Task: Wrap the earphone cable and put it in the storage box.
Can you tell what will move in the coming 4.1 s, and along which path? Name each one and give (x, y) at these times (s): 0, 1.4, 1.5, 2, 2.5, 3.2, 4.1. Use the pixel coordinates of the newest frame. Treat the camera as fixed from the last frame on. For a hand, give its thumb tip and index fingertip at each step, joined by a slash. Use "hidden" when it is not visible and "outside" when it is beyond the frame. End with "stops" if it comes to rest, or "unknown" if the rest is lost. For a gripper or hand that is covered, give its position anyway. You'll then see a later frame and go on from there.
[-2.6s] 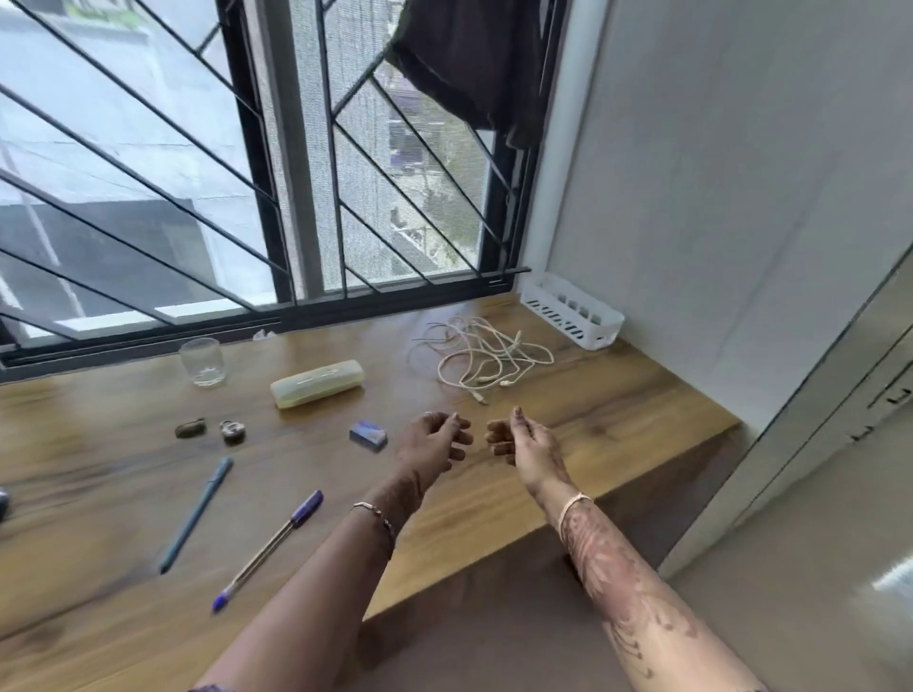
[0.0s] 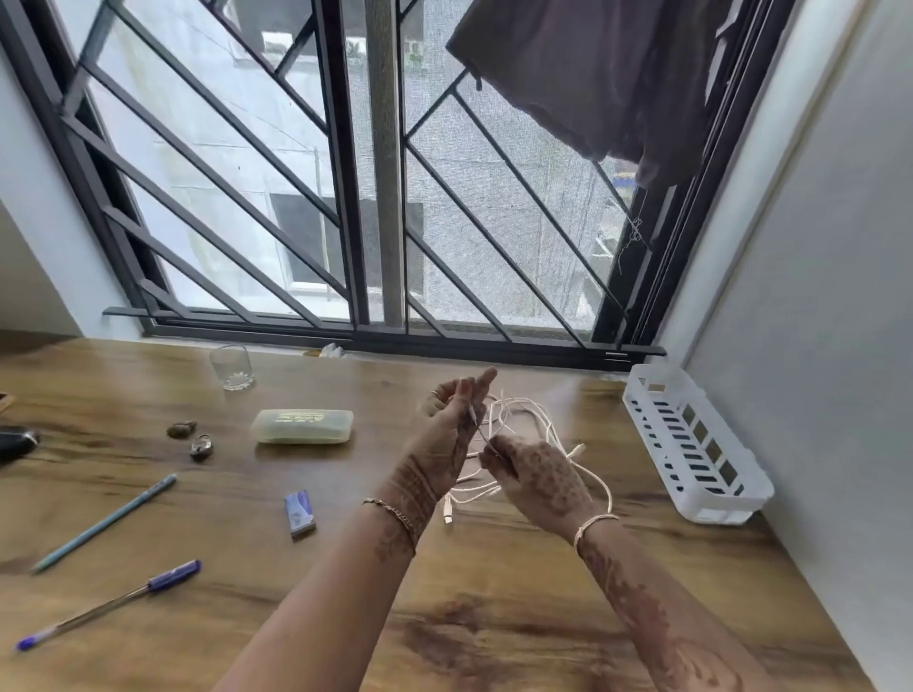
thin white cable: (485, 428) (482, 385) (484, 387) (480, 398) (489, 421) (470, 394) (491, 398)
left hand: (475, 386)/(476, 387) (440, 343)/(457, 347) (446, 345)/(464, 347) (457, 350)/(477, 353) (479, 397)/(495, 388) (443, 350)/(458, 353) (470, 378)/(472, 402)
right hand: (476, 454)/(491, 460) (502, 423)/(497, 444) (501, 426)/(497, 444) (489, 438)/(479, 448) (510, 448)/(510, 461) (498, 439)/(496, 449) (510, 411)/(504, 426)

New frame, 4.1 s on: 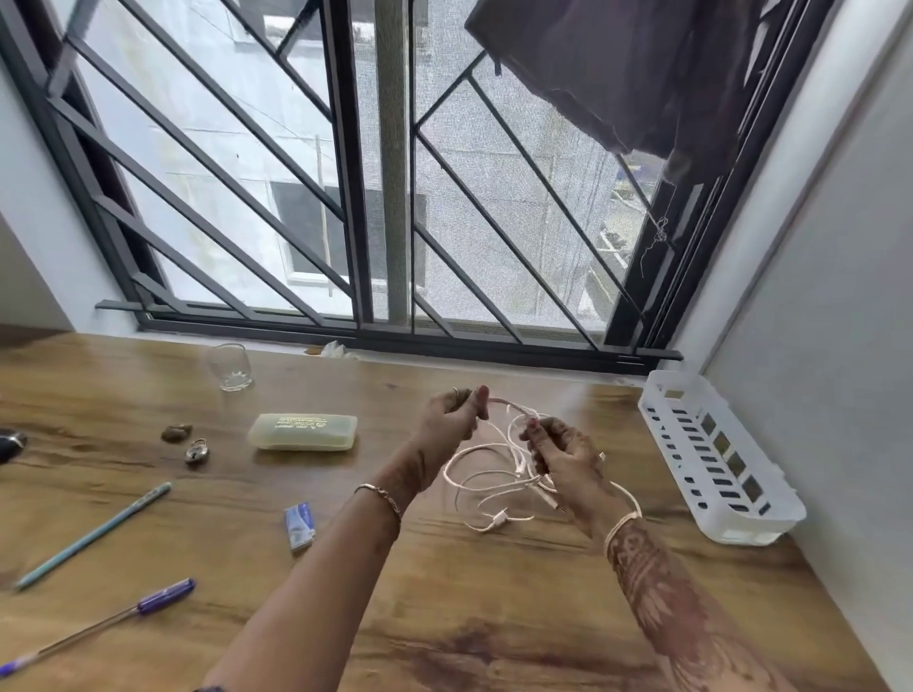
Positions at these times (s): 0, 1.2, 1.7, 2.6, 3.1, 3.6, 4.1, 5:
thin white cable: (505, 410) (495, 382) (495, 354) (493, 376) (492, 369) (490, 356) (487, 346) (476, 364)
left hand: (483, 387)/(485, 414) (466, 340)/(477, 357) (465, 315)/(492, 328) (485, 362)/(506, 378) (471, 329)/(511, 335) (470, 305)/(493, 313) (480, 337)/(494, 359) (467, 322)/(495, 330)
right hand: (526, 423)/(518, 439) (515, 407)/(532, 365) (513, 343)/(495, 321) (492, 356)/(508, 368) (498, 336)/(506, 365) (484, 373)/(492, 388) (490, 328)/(494, 351) (486, 407)/(480, 419)

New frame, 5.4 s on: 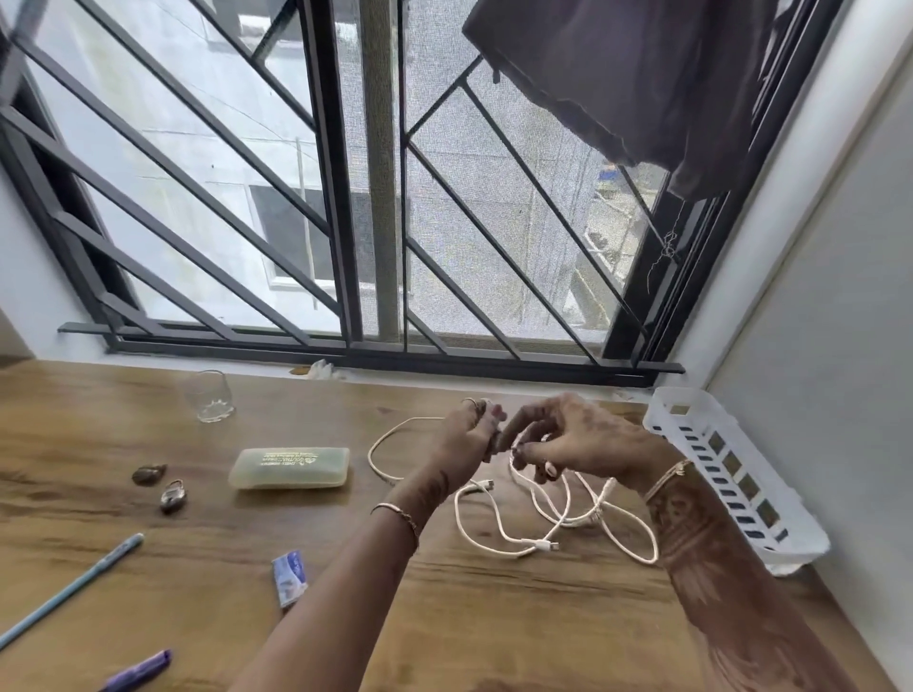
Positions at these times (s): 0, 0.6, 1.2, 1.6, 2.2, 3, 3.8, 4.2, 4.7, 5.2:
thin white cable: (496, 432) (503, 432) (468, 431) (480, 434) (487, 433) (486, 433) (495, 446) (489, 443) (494, 443) (513, 440)
left hand: (494, 408)/(502, 425) (499, 402)/(511, 441) (463, 390)/(503, 422) (472, 397)/(515, 421) (487, 389)/(479, 418) (472, 392)/(475, 415) (489, 416)/(495, 424) (482, 414)/(489, 419) (487, 420)/(490, 423) (508, 423)/(508, 426)
right hand: (523, 451)/(505, 451) (500, 393)/(502, 410) (475, 423)/(468, 417) (481, 428)/(485, 417) (494, 430)/(517, 416) (502, 410)/(513, 411) (512, 409)/(512, 416) (498, 438)/(506, 406) (504, 437)/(517, 422) (517, 433)/(532, 423)

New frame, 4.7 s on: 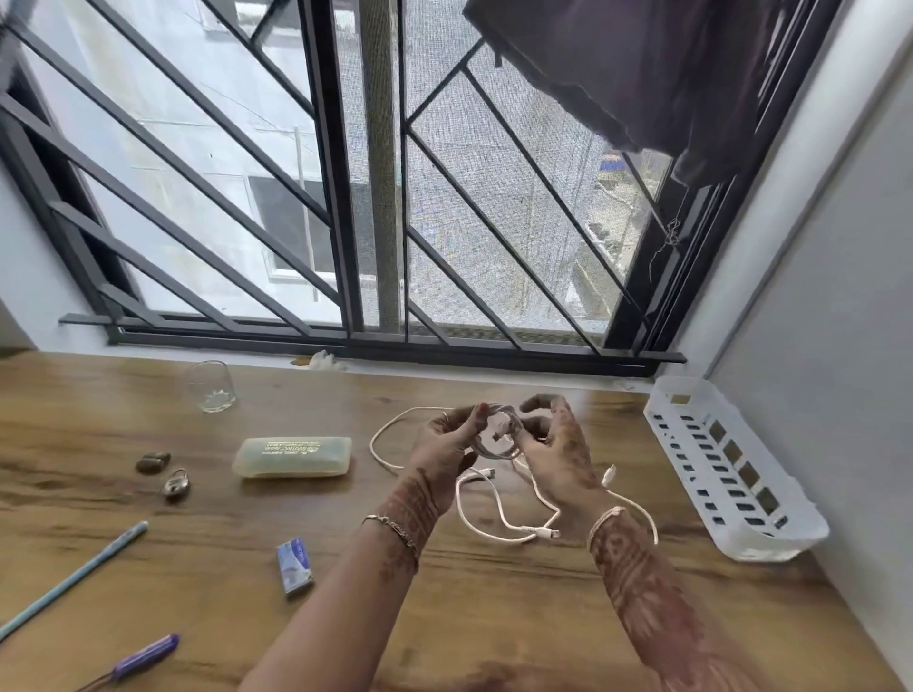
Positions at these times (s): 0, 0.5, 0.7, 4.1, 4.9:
thin white cable: (496, 432) (515, 429) (536, 430) hidden hidden
white charging cable: (465, 485) (465, 485) (465, 485) (469, 470) (461, 424)
left hand: (489, 409)/(492, 412) (510, 413)/(510, 416) (530, 416)/(529, 420) (483, 495)/(488, 492) (471, 419)/(482, 429)
right hand: (507, 426)/(519, 412) (520, 423)/(534, 412) (549, 414)/(554, 415) (509, 503)/(519, 511) unknown

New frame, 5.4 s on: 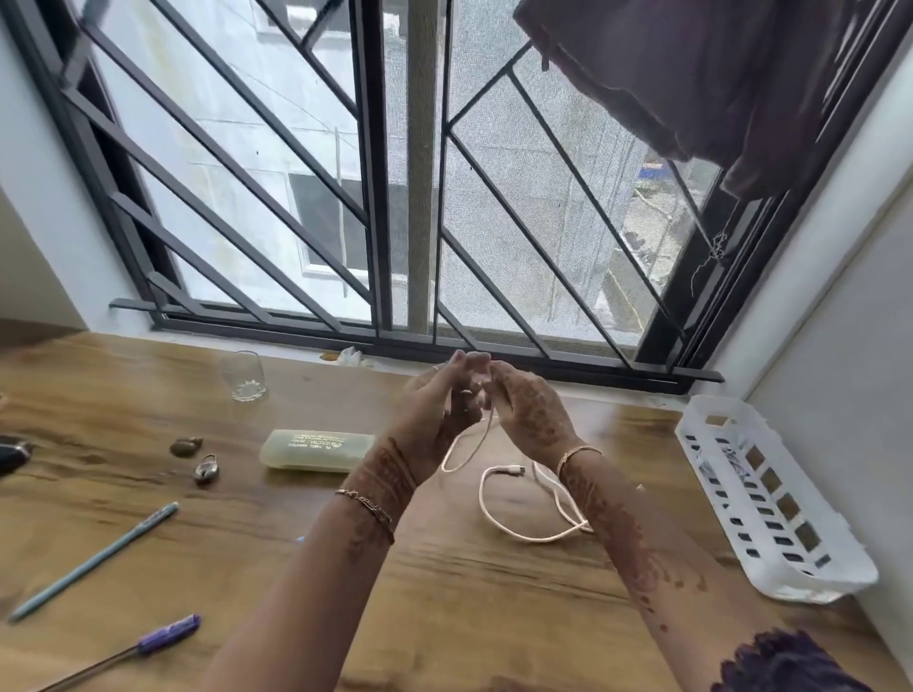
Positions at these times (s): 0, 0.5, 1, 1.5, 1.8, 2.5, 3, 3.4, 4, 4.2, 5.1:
white charging cable: (474, 424) (468, 392) (476, 384) (489, 402) (495, 395) (477, 409) (494, 398) (494, 417) (479, 404) (472, 407) (499, 415)
left hand: (467, 356)/(493, 362) (464, 349)/(473, 335) (476, 374)/(483, 364) (476, 364)/(503, 389) (474, 356)/(494, 369) (475, 364)/(484, 377) (484, 381)/(506, 404) (483, 387)/(496, 410) (472, 366)/(489, 368) (468, 375)/(482, 375) (480, 380)/(501, 411)
right hand: (490, 383)/(477, 371) (472, 398)/(471, 408) (476, 396)/(478, 418) (500, 342)/(500, 359) (504, 361)/(498, 370) (484, 427)/(478, 438) (500, 376)/(504, 395) (489, 381)/(500, 400) (497, 411)/(487, 428) (488, 429)/(476, 444) (483, 372)/(498, 378)

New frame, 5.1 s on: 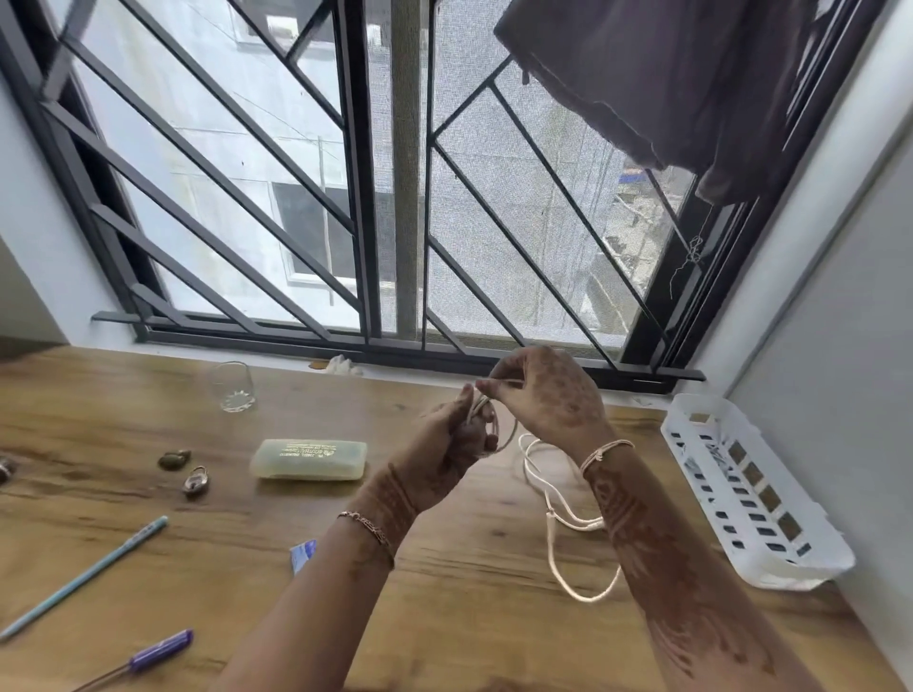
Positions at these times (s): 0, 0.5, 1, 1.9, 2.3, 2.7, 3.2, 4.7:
white charging cable: (489, 418) (467, 391) (472, 417) (470, 425) (449, 413) (473, 432) (487, 443) (451, 428)
left hand: (470, 385)/(491, 414) (440, 360)/(469, 365) (473, 397)/(479, 415) (451, 395)/(460, 416) (433, 375)/(456, 382) (469, 417)/(475, 438) (479, 404)/(491, 443) (442, 396)/(461, 406)
right hand: (473, 376)/(488, 382) (491, 409)/(481, 424) (473, 428)/(474, 454) (484, 399)/(480, 408) (465, 449)/(457, 458) (474, 434)/(481, 440) (485, 407)/(493, 419) (462, 453)/(464, 448)

